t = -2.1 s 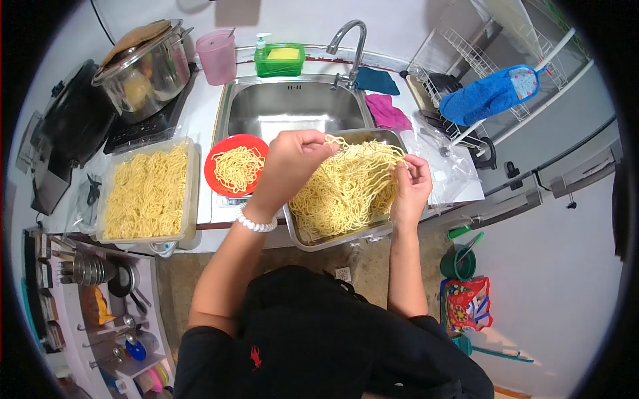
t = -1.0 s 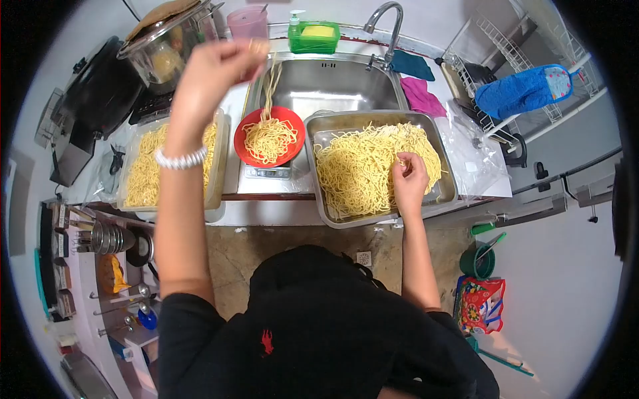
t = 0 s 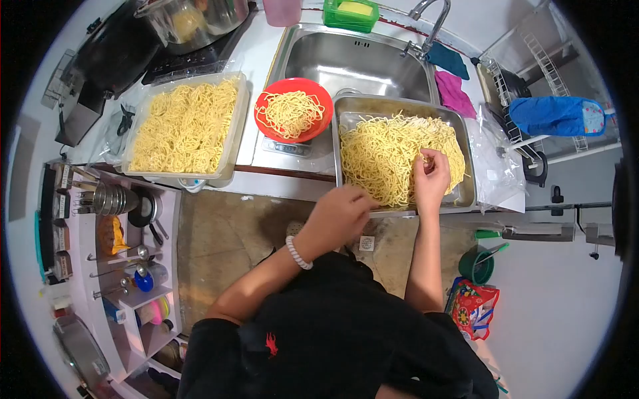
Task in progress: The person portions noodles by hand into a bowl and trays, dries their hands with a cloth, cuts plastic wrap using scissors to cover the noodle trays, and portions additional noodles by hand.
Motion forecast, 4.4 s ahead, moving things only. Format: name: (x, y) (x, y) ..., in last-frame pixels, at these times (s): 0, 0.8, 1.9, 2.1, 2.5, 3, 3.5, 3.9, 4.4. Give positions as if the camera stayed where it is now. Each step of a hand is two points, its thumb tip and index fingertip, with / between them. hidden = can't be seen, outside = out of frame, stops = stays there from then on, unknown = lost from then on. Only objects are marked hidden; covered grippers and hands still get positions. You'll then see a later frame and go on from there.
portion of yellow noodles: (292, 113) (292, 113) (288, 107) (292, 105) (217, 42) (225, 86) (222, 88) stops
left hand: (363, 208)/(371, 201) (288, 121)/(299, 96) (309, 114)/(308, 104) (308, 112)/(307, 105) (237, 41)/(239, 37) (231, 93)/(234, 77) (230, 74)/(229, 73) (222, 69)/(221, 64) (194, 82)/(197, 74)

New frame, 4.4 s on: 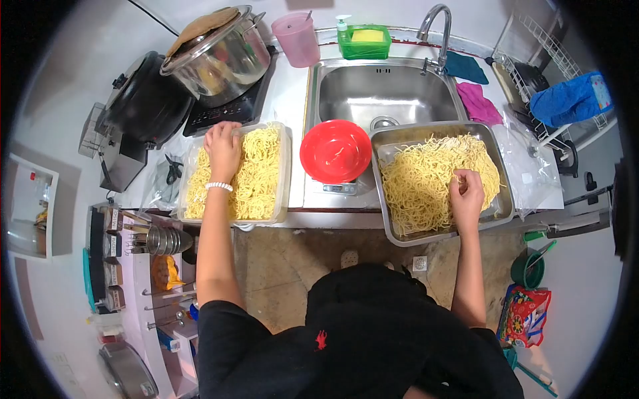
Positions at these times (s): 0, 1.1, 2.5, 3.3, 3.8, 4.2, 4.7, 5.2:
handful of yellow noodles: hidden hidden (481, 167) (530, 119) (532, 143) (543, 111) (472, 39) (350, 48)
left hand: (236, 136)/(237, 128) (416, 207)/(435, 191) (472, 151)/(476, 138) unknown
right hand: (456, 180)/(458, 174) (464, 184)/(468, 175) (496, 193)/(490, 187) (491, 192)/(489, 185) (451, 162)/(471, 147) (429, 173)/(433, 167) (435, 171)/(436, 176) (432, 170)/(434, 175)

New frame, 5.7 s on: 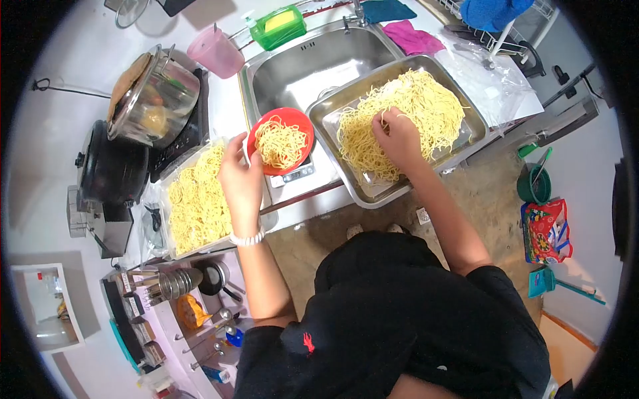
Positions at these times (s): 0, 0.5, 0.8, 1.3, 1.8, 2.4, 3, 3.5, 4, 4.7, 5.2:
small bunch of yellow noodle strands: hidden hidden hidden hidden (388, 63) (397, 52) (386, 66) (315, 26) (236, 53) (208, 92) (276, 80)
left hand: (256, 153)/(246, 138) (207, 212)/(205, 206) (218, 200)/(217, 193) (369, 153)/(370, 142) (385, 29)/(369, 22) unknown
right hand: (376, 121)/(382, 125) (374, 122)/(378, 123) (375, 123)/(379, 124) (411, 119)/(413, 120) (426, 130)/(425, 126) (399, 117)/(412, 88) (384, 120)/(384, 117) (396, 126)/(400, 129) stops

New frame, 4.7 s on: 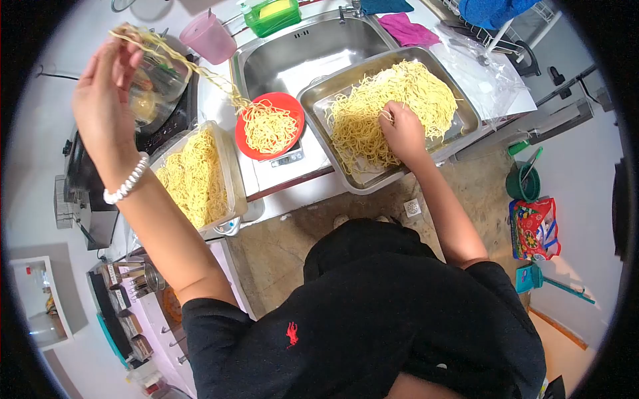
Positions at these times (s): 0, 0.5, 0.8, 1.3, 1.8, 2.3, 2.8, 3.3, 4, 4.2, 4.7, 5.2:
small bunch of yellow noodle strands: (200, 70) (272, 51) (404, 54) hidden hidden hidden hidden hidden hidden hidden hidden hidden
thin pinch of yellow noodle strands: hidden hidden hidden hidden (373, 82) (324, 32) hidden hidden hidden hidden hidden hidden
right hand: (383, 116)/(388, 116) (385, 117)/(390, 118) (411, 118)/(412, 117) (409, 109)/(411, 105) (362, 108)/(369, 100) (378, 122)/(379, 120) (380, 122)/(381, 118) (379, 133)/(370, 121) (379, 134)/(371, 121) (380, 132)/(372, 120) (381, 130)/(371, 117) (395, 150)/(383, 129)

